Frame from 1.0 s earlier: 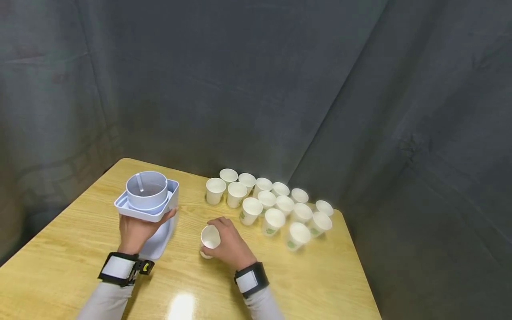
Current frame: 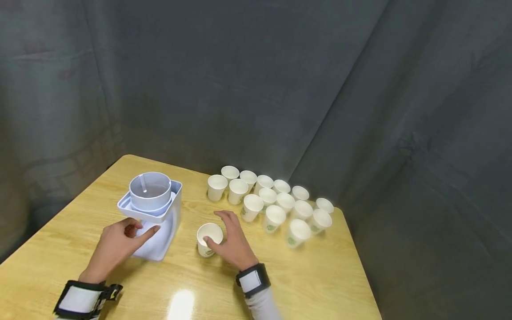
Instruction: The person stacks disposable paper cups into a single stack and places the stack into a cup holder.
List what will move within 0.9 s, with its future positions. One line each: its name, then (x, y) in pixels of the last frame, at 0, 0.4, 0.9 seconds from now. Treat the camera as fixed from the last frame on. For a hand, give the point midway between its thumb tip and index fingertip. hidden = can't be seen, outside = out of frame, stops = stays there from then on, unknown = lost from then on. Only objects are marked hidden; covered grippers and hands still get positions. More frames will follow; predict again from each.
left hand: (150, 235) (188, 254) (210, 238)
right hand: (210, 227) (238, 209) (245, 203)

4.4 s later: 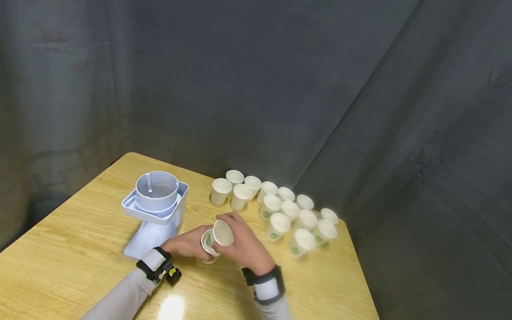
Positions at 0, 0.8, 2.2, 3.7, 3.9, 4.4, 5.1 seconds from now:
white paper cup with green logo: (221, 191) (221, 191) (221, 191) (219, 204) (220, 210) (228, 219) (239, 231)
right hand: (215, 233) (210, 239) (216, 208) (216, 201) (218, 206) (225, 216) (236, 229)

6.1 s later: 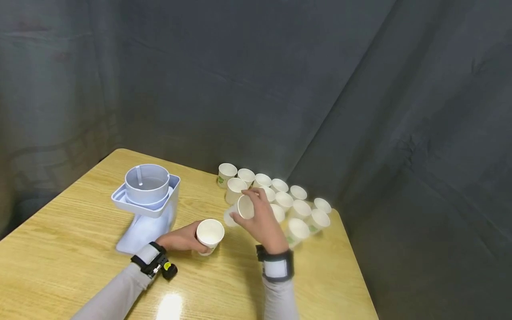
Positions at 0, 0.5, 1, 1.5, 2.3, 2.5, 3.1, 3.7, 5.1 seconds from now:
white paper cup with green logo: (240, 211) (227, 212) (219, 221) (218, 223) (216, 223) (213, 224) (209, 228) stops
right hand: (238, 205) (225, 208) (216, 217) (215, 220) (212, 221) (209, 223) (203, 230) (204, 224) (229, 189)

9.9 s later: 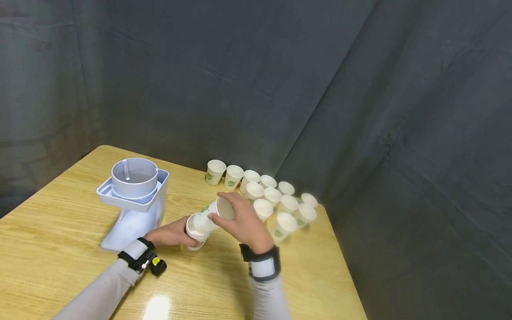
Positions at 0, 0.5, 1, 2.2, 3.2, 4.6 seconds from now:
white paper cup with green logo: (215, 213) (211, 216) (206, 220) (197, 225) (201, 226) (201, 227)
right hand: (215, 207) (206, 215) (200, 219) (191, 225) (207, 178) (208, 170)

